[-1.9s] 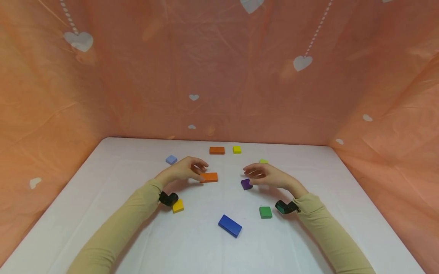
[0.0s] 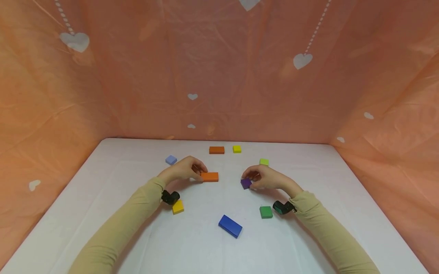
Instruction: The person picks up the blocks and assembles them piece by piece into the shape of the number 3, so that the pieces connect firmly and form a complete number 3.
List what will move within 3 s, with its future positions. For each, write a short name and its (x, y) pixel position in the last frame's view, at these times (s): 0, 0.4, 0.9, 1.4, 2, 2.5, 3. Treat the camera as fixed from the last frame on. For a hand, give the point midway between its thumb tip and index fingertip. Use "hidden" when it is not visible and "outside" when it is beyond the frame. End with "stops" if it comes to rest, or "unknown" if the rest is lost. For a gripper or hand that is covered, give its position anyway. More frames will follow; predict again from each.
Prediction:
purple square block: (246, 183) (245, 183) (242, 180) (237, 175) (230, 176) (226, 176) (224, 176)
right hand: (244, 183) (244, 183) (240, 180) (235, 176) (227, 176) (222, 177) (221, 177)

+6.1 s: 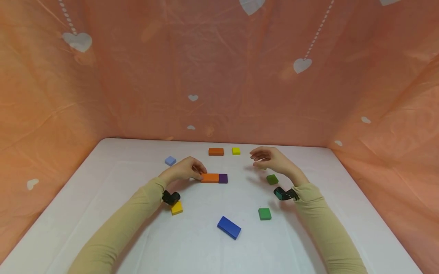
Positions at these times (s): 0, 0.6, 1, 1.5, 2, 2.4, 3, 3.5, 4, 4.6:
right hand: (249, 160) (260, 157) (264, 157) (263, 161) (262, 163) (261, 164) (261, 165) (260, 165) (259, 165) (254, 164)

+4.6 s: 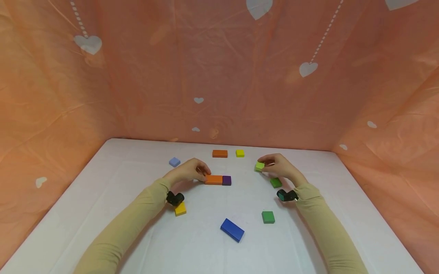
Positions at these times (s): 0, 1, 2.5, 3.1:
light lime-green square block: (259, 167) (240, 166) (229, 170) (229, 171)
right hand: (258, 166) (238, 166) (226, 170) (227, 171)

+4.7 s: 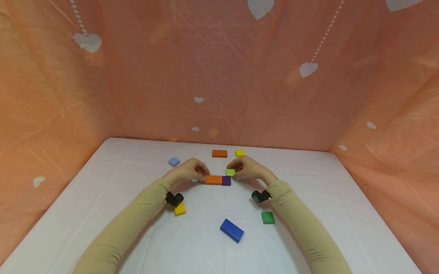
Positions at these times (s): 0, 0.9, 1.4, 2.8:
right hand: (227, 173) (228, 173) (229, 173) (263, 167)

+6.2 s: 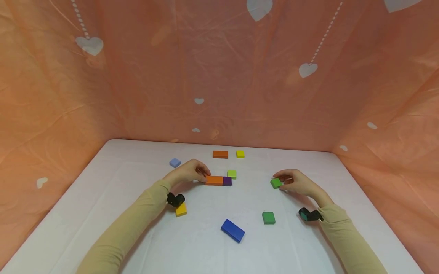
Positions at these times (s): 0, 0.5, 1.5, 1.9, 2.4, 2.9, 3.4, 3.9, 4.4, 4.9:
grass-green square block: (276, 183) (276, 183) (270, 183) (262, 183) (252, 185) (243, 187) (238, 190) stops
right hand: (274, 184) (274, 184) (268, 184) (260, 184) (250, 185) (242, 187) (236, 190) stops

